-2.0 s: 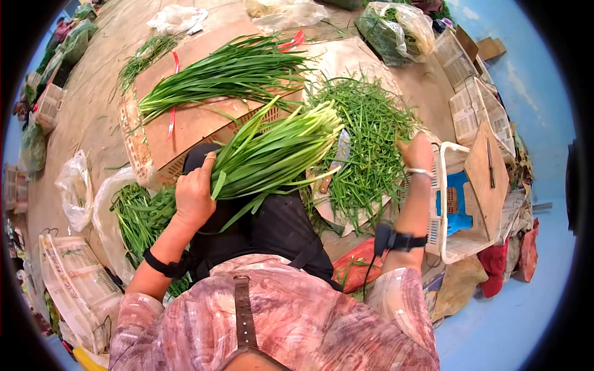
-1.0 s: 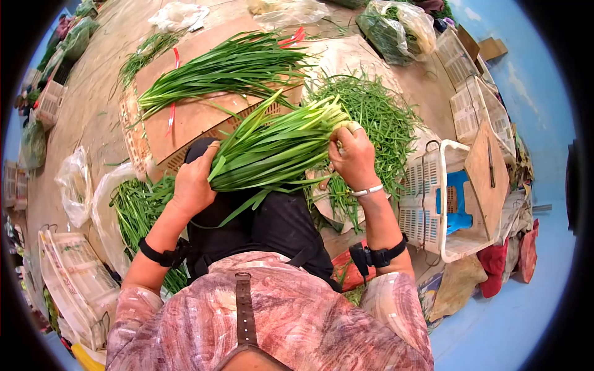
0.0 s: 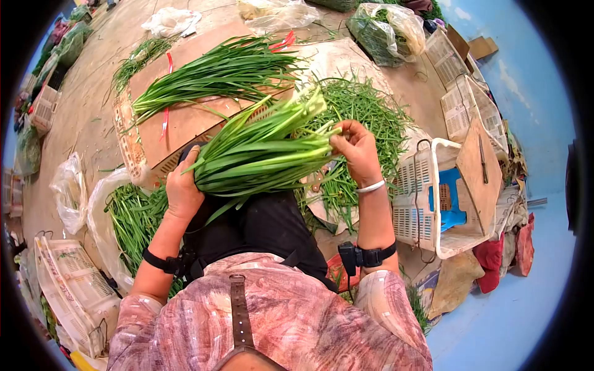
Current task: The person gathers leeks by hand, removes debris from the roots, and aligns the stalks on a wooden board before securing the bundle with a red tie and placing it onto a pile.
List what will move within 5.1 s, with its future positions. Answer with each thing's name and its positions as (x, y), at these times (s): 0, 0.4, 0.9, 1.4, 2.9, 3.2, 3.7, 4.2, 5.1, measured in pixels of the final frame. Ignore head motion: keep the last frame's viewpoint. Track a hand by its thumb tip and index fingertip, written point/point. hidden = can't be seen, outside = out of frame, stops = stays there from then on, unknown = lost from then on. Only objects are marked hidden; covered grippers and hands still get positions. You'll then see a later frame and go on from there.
bunch of green leeks: (257, 151) (261, 155) (259, 156) (261, 156) (255, 162) (254, 165) (250, 172) (240, 175) (195, 169)
left hand: (203, 170)/(198, 144) (203, 171)/(199, 146) (202, 175)/(197, 147) (201, 178)/(196, 150) (196, 183)/(189, 154) (194, 185)/(191, 159) (193, 189)/(200, 169) (192, 189)/(198, 170) (180, 156)/(185, 141)
right hand: (332, 136)/(334, 126) (331, 149)/(326, 143) (324, 143)/(325, 141) (394, 124)/(384, 128) (357, 108)/(356, 110) (417, 97)/(414, 99) (326, 105)/(327, 94) (295, 116)/(293, 113) (224, 193)/(181, 123)

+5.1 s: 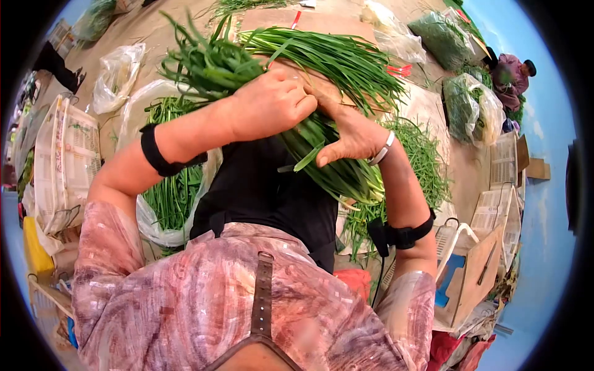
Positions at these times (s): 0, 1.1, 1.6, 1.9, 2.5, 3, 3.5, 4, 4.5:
bunch of green leeks: (302, 130) (424, 102) (340, 70) (317, 41) (306, 56) (315, 56) (316, 63) (315, 62) (310, 61)
left hand: (296, 109)/(309, 100) (414, 59)/(474, 37) (280, 102)/(323, 107) (298, 87)/(307, 72) (300, 84)/(314, 86) (312, 82)/(320, 78) (300, 88)/(317, 89) (306, 94)/(322, 95) (311, 91)/(320, 94)
right hand: (316, 168)/(310, 81) (447, 94)/(434, 67) (353, 51)/(339, 39) (336, 18)/(316, 18) (322, 87)/(330, 82) (335, 89)/(330, 79) (334, 92)/(337, 84) (316, 80)/(323, 80) (312, 81)/(315, 78)

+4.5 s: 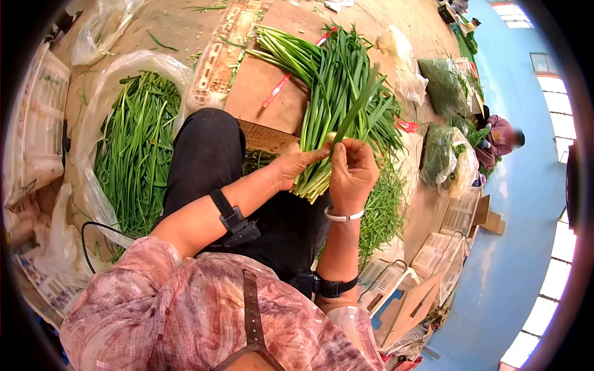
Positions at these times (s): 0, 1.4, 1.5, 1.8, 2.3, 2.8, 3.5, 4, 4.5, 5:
bunch of green leeks: (336, 107) (341, 113) (341, 111) (340, 108) (337, 115) (337, 122) (339, 116) (330, 118) stops
left hand: (326, 145)/(331, 147) (336, 172)/(335, 147) (334, 174)/(332, 147) (322, 165)/(307, 148) (306, 139)/(325, 145) (313, 139)/(327, 152) (312, 151)/(332, 155) (308, 153)/(327, 156) (295, 141)/(324, 149) (299, 149)/(320, 157)
right hand: (335, 143)/(339, 141) (344, 175)/(346, 159) (352, 168)/(354, 157) (309, 147)/(325, 147) (326, 145)/(328, 149) (298, 226)/(300, 222) (324, 154)/(328, 143) (327, 151)/(343, 146) (317, 136)/(323, 136) (312, 137)/(328, 137)

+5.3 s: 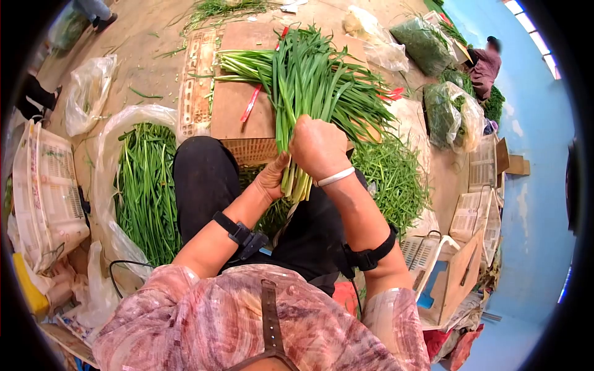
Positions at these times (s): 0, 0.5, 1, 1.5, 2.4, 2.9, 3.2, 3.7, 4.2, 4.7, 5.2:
bunch of green leeks: (303, 107) (303, 104) (301, 106) (351, 120) (339, 240) (327, 241) (333, 230) (333, 233) (309, 216) (337, 240) (326, 231)
left hand: (284, 149)/(308, 145) (285, 150)/(306, 146) (286, 146)/(306, 146) (345, 163)/(346, 155) (328, 257)/(331, 259) (315, 246)/(323, 269) (299, 189)/(336, 243) (308, 229)/(323, 173) (319, 217)/(336, 177) (310, 182)/(320, 167) (290, 182)/(301, 158)
right hand: (300, 134)/(307, 131) (294, 143)/(312, 142) (291, 157)/(304, 156) (361, 218)/(357, 196) (352, 273)/(381, 244) (308, 240)/(310, 218) (316, 233)/(321, 203) (324, 244)/(305, 224) (309, 241)/(285, 203) (397, 220)/(403, 208) (355, 236)/(389, 178)

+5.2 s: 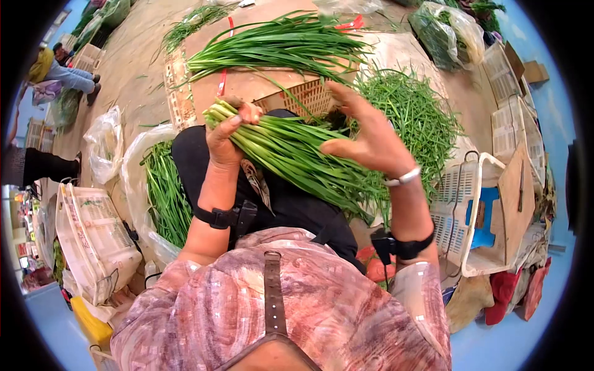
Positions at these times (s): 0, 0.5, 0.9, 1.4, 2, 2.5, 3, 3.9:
bunch of green leeks: (295, 156) (245, 142) (241, 128) (249, 149) (243, 139) (234, 127) (321, 56) (233, 33)
left hand: (234, 118)/(237, 96) (215, 110)/(214, 91) (209, 81)/(213, 69) (198, 133)/(234, 69) (223, 104)/(229, 102) (221, 93)/(220, 93) (214, 37)/(219, 31) (228, 48)/(215, 47)
right hand: (320, 148)/(333, 77) (258, 165)/(255, 106) (260, 151)/(256, 117) (273, 162)/(252, 160) (247, 156)/(261, 87) (255, 150)/(256, 111) (317, 65)/(310, 44) (233, 42)/(230, 34)

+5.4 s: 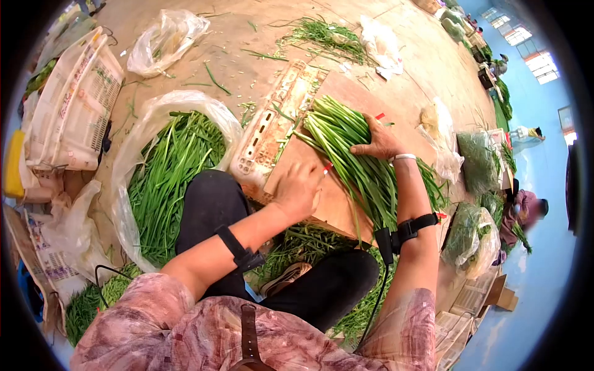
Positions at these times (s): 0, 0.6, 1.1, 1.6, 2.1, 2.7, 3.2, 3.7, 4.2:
red tie strip: (328, 168) (331, 178) (326, 197) stops
left hand: (317, 186)/(322, 168) (328, 203)/(332, 187) (306, 88)/(312, 81) (319, 86)/(322, 84) (452, 165)/(455, 158) (167, 152)/(157, 151) (202, 158)/(203, 153) (179, 123)/(166, 119) (213, 149)/(198, 120)
right hand: (351, 149)/(361, 110) (351, 137)/(360, 107) (346, 145)/(362, 113) (344, 144)/(363, 113) (350, 144)/(361, 115) (374, 135)/(384, 112) (361, 194)/(368, 174) (362, 198)/(365, 178) (365, 203)/(368, 185)

